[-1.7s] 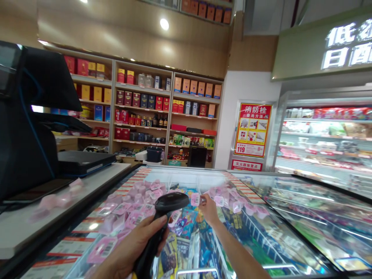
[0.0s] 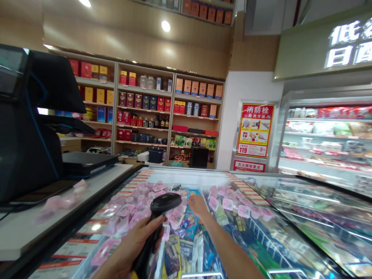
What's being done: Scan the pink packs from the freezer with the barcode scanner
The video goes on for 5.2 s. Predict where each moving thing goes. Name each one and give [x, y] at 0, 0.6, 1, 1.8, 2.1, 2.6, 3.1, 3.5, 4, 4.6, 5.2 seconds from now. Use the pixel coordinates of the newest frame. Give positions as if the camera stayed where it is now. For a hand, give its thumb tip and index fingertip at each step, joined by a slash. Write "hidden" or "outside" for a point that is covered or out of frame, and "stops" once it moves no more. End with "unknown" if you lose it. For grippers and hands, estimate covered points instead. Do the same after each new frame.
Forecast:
black and yellow barcode scanner: [158, 217] [163, 218] [170, 217] [159, 216] [157, 216] [157, 215] [163, 218] [168, 216] [155, 216] [152, 221] [164, 218]
small pink pack: hidden [195, 195] [201, 198] [215, 202] [215, 202] [215, 202] hidden hidden hidden hidden hidden
small pink pack: hidden hidden hidden [180, 210] [178, 210] [187, 201] [196, 198] [203, 198] [213, 200] [213, 200] hidden
small pink pack: hidden hidden hidden [176, 219] [176, 219] [176, 219] [176, 219] [176, 219] [176, 219] [190, 206] [199, 200]
left hand: [166, 215]/[166, 226] [169, 218]/[168, 230] [176, 215]/[176, 225] [164, 215]/[164, 226] [164, 216]/[163, 228] [162, 216]/[162, 228] [169, 220]/[168, 231] [176, 216]/[175, 226] [164, 215]/[163, 225] [160, 222]/[159, 233] [172, 219]/[171, 234]

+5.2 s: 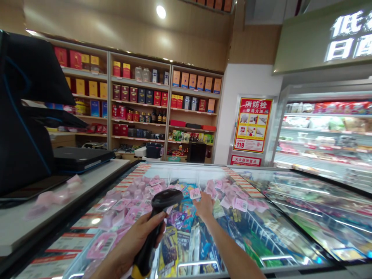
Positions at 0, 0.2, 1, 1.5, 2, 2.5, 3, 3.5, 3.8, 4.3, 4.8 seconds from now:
black and yellow barcode scanner: [159, 212] [149, 209] [132, 214] [150, 213] [153, 212] [156, 212] [159, 213] [148, 207] [138, 210] [137, 211] [154, 213]
small pink pack: [195, 194] [201, 192] [204, 192] [204, 192] hidden hidden hidden hidden hidden hidden hidden
small pink pack: [177, 190] [177, 190] [164, 193] [180, 192] [192, 192] [189, 191] [190, 191] [198, 192] hidden hidden hidden
small pink pack: hidden hidden hidden hidden hidden hidden hidden [169, 188] [169, 188] [169, 188] [185, 188]
left hand: [166, 212]/[165, 228] [158, 210]/[157, 220] [142, 213]/[140, 227] [157, 214]/[154, 229] [160, 214]/[158, 231] [164, 214]/[161, 229] [166, 215]/[163, 228] [155, 209]/[156, 219] [146, 209]/[146, 219] [146, 212]/[143, 225] [161, 215]/[160, 228]
right hand: [196, 199]/[197, 195] [203, 199]/[205, 196] [163, 197]/[168, 191] [183, 197]/[188, 184] [192, 195]/[198, 185] [188, 195]/[195, 185] [188, 194]/[193, 185] [197, 195]/[201, 189] [196, 190]/[199, 184] [180, 193]/[179, 185] [193, 186]/[192, 189]

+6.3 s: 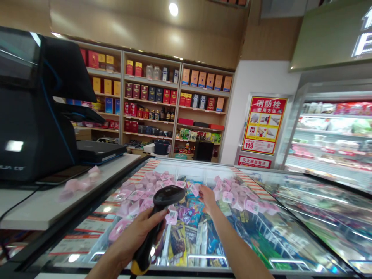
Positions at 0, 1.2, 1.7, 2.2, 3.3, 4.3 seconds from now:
black and yellow barcode scanner: [160, 208] [160, 199] [150, 205] [160, 207] [129, 203] [145, 198]
small pink pack: [195, 190] [213, 193] [215, 199] [215, 199] hidden hidden
small pink pack: [171, 217] [171, 217] [170, 216] [193, 194] [215, 195] [215, 195]
left hand: [168, 209]/[164, 223] [168, 198]/[168, 209] [160, 205]/[158, 217] [169, 209]/[166, 223] [137, 203]/[138, 210] [153, 201]/[153, 214]
right hand: [200, 188]/[198, 187] [210, 190]/[211, 186] [172, 226]/[170, 209] [193, 197]/[193, 192] [174, 213]/[173, 199] [188, 183]/[186, 175]

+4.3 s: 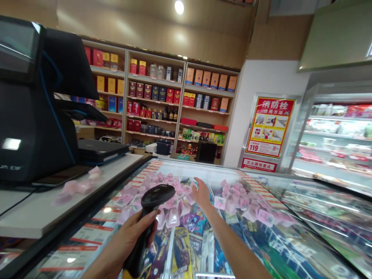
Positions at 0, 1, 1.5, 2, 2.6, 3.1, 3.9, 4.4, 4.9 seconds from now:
black and yellow barcode scanner: [149, 208] [180, 218] [185, 214] [167, 211] [160, 212] [174, 217] [163, 210] [163, 213] [176, 215]
small pink pack: [190, 198] [215, 193] [216, 193] [224, 196] [230, 201] hidden hidden hidden hidden
small pink pack: hidden hidden hidden [194, 199] [192, 195] [205, 193] [214, 196] [214, 196] hidden
small pink pack: hidden hidden hidden [189, 209] [189, 209] [189, 209] [189, 209] [188, 211] [207, 196]
left hand: [158, 212]/[158, 227] [189, 221]/[184, 239] [194, 218]/[191, 234] [177, 212]/[173, 228] [169, 215]/[166, 231] [183, 222]/[178, 239] [172, 211]/[172, 225] [172, 214]/[170, 227] [184, 217]/[180, 232]
right hand: [194, 188]/[192, 179] [219, 188]/[212, 192] [219, 189]/[214, 191] [221, 198]/[221, 192] [190, 200]/[190, 198] [205, 199]/[205, 190] [223, 199]/[219, 191] [188, 216]/[187, 208] [207, 200]/[206, 192]

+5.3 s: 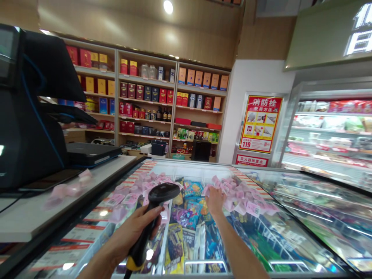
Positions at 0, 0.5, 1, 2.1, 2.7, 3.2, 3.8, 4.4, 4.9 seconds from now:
black and yellow barcode scanner: [155, 205] [147, 207] [140, 209] [165, 207] [146, 204] [135, 209] [153, 210] [140, 210] [136, 213]
small pink pack: hidden [175, 188] [174, 188] [197, 189] hidden hidden hidden hidden hidden
small pink pack: hidden hidden hidden hidden hidden [169, 190] [190, 188] [209, 192] [209, 196]
left hand: [163, 207]/[161, 221] [155, 207]/[154, 220] [150, 208]/[147, 225] [173, 209]/[171, 223] [154, 204]/[153, 214] [144, 210]/[139, 229] [161, 209]/[158, 223] [149, 210]/[148, 225] [145, 215]/[142, 234]
right hand: [209, 195]/[208, 189] [213, 193]/[210, 183] [178, 195]/[181, 181] [197, 193]/[202, 178] [209, 194]/[210, 184] [170, 196]/[171, 185] [192, 193]/[196, 179] [210, 195]/[210, 189] [161, 215]/[164, 206]

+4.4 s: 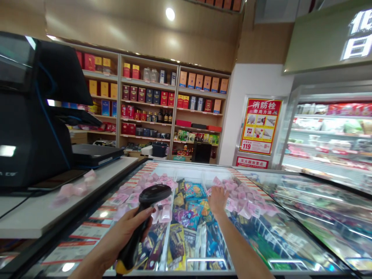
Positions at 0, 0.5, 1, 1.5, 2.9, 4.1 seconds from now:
black and yellow barcode scanner: [146, 207] [143, 209] [154, 210] [155, 207] [154, 208] [143, 208]
small pink pack: [166, 204] [168, 208] [190, 190] [198, 190] [215, 193] hidden
small pink pack: hidden hidden [167, 206] [167, 206] [193, 191] hidden
left hand: [154, 207]/[153, 221] [151, 211]/[148, 230] [161, 211]/[159, 223] [163, 208]/[161, 219] [161, 208]/[159, 220] [149, 209]/[148, 222]
right hand: [211, 195]/[211, 189] [163, 214]/[166, 205] [197, 189]/[195, 190] [201, 190]/[200, 186] [194, 196]/[198, 181] [197, 195]/[197, 187]

